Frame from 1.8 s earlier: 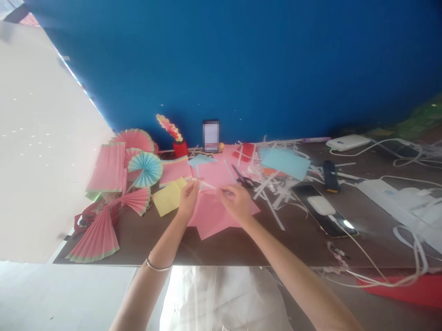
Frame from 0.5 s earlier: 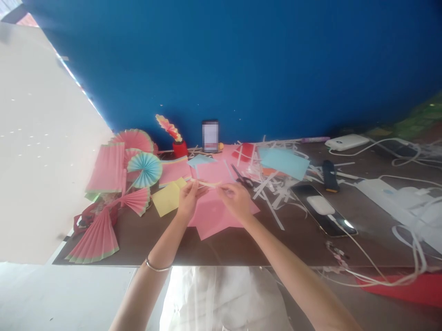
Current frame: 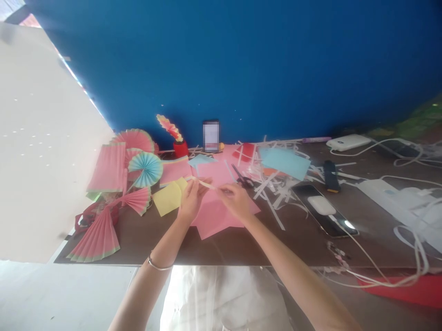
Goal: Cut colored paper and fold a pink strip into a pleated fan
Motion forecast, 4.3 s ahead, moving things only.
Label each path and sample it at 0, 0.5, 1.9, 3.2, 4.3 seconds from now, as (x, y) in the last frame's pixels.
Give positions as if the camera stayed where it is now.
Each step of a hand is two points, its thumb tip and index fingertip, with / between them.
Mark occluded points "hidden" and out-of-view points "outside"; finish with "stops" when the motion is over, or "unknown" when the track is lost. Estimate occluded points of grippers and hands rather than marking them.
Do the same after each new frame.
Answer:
white tape roll: hidden hidden (221, 198) (225, 211) hidden
left hand: (197, 180)/(204, 179) (195, 178)/(203, 184) (204, 184)/(207, 180) (204, 185)/(209, 190) (210, 186)/(212, 186)
right hand: (217, 189)/(215, 192) (212, 194)/(210, 196) (219, 189)/(219, 195) (222, 190)/(225, 195) (227, 180)/(228, 184)

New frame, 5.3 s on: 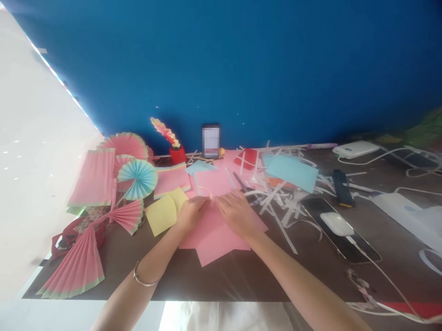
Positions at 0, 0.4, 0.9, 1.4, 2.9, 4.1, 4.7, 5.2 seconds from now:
yellow paper strip: (211, 197) (210, 200) (207, 200) (204, 198) hidden (200, 195) (202, 194) (202, 191)
white tape roll: hidden (247, 205) (247, 205) (247, 205) (247, 205) (247, 211) (235, 222) (234, 221)

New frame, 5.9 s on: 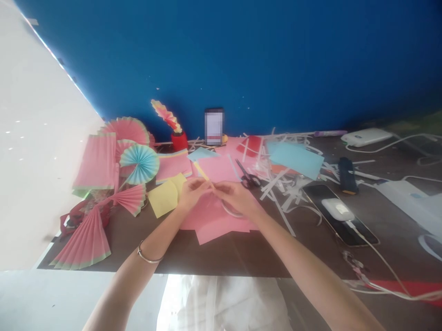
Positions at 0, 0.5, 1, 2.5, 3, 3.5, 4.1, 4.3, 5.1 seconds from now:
yellow paper strip: (204, 175) (207, 179) (204, 180) (198, 176) (194, 190) (190, 181) (194, 180) (209, 173) (193, 182)
left hand: (209, 183)/(210, 184) (210, 184)/(210, 185) (205, 180)/(205, 182) (209, 182)/(209, 178) (211, 183)/(213, 179) (206, 184)/(203, 167) (201, 176)/(207, 168) (212, 187)/(212, 182) (214, 189)/(210, 188)

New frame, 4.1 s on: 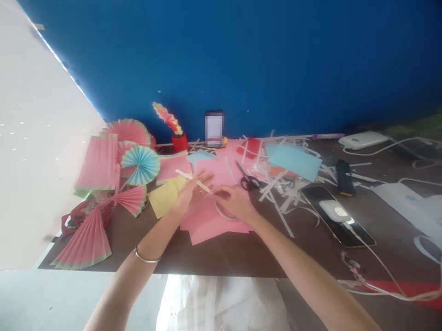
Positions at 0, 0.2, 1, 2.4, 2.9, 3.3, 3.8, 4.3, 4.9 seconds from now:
yellow paper strip: (195, 181) (209, 174) (194, 183) (201, 183) (194, 179) (197, 183) (194, 175) stops
white tape roll: (228, 207) (231, 207) (232, 204) (222, 191) (211, 197) (211, 212) (222, 200) (231, 203) (270, 168)
left hand: (201, 177)/(207, 170) (212, 189)/(212, 183) (214, 190)/(210, 189) (213, 187)/(206, 181) (200, 179)/(199, 172) (205, 187)/(208, 175) (195, 177)/(193, 168) (196, 177)/(195, 167) (203, 181)/(197, 172)
right hand: (214, 196)/(211, 197) (218, 193)/(214, 192) (218, 190)/(216, 194) (216, 195)/(230, 163) (239, 168)/(227, 174) (223, 191)/(217, 196) (240, 179)/(248, 200) (242, 184)/(250, 200) (263, 174)/(263, 172)

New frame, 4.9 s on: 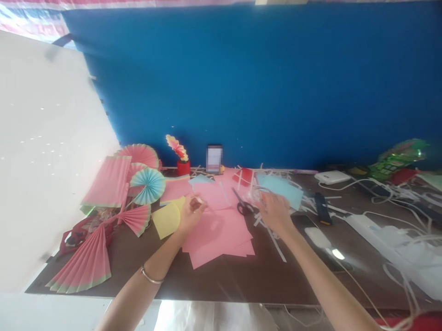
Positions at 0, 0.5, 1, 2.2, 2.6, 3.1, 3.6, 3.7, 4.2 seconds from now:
yellow paper strip: (198, 200) (187, 188) (205, 211) (210, 206) (215, 205) (214, 212) (216, 211) (215, 212) (215, 216)
pink paper square with blue edges: (213, 195) (217, 196) (221, 223) stops
left hand: (206, 204)/(200, 195) (203, 203)/(198, 195) (213, 214)/(211, 203) (206, 203)/(203, 203) (204, 201)/(205, 204) (216, 212)/(217, 213) (216, 213)/(218, 213) (216, 213)/(218, 213) (213, 217)/(219, 215)
right hand: (256, 201)/(256, 199) (233, 198)/(231, 198) (226, 202)/(224, 204) (224, 213)/(221, 215) (233, 205)/(229, 206) (219, 212)/(217, 211) (222, 210)/(219, 210) (222, 210)/(218, 210) (224, 215)/(217, 214)

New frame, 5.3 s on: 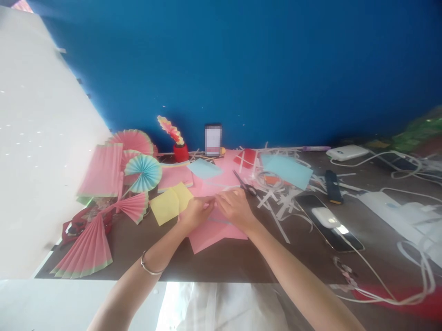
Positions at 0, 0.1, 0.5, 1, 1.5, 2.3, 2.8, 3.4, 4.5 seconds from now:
yellow paper strip: hidden hidden hidden hidden (216, 192) (194, 188) (243, 207) (233, 208) (218, 192)
pink paper square with blue edges: (218, 207) (218, 207) (218, 207) (218, 207) (218, 207) (212, 199) (213, 198) (211, 202) (223, 210)
white tape backing strip: hidden hidden hidden hidden (228, 187) (252, 182) hidden hidden hidden
left hand: (212, 203)/(218, 203) (211, 203)/(219, 202) (212, 202)/(220, 201) (212, 203)/(219, 201) (210, 196)/(213, 198) (197, 190)/(198, 191) (195, 188)/(196, 183) (190, 191)/(189, 179) (201, 189)/(203, 185)
right hand: (221, 200)/(214, 200) (221, 199)/(214, 199) (222, 200)/(214, 199) (220, 200)/(215, 199) (236, 186)/(233, 188) (252, 181)/(261, 166) (235, 184)/(232, 191) (225, 193)/(223, 196) (215, 196)/(219, 201)

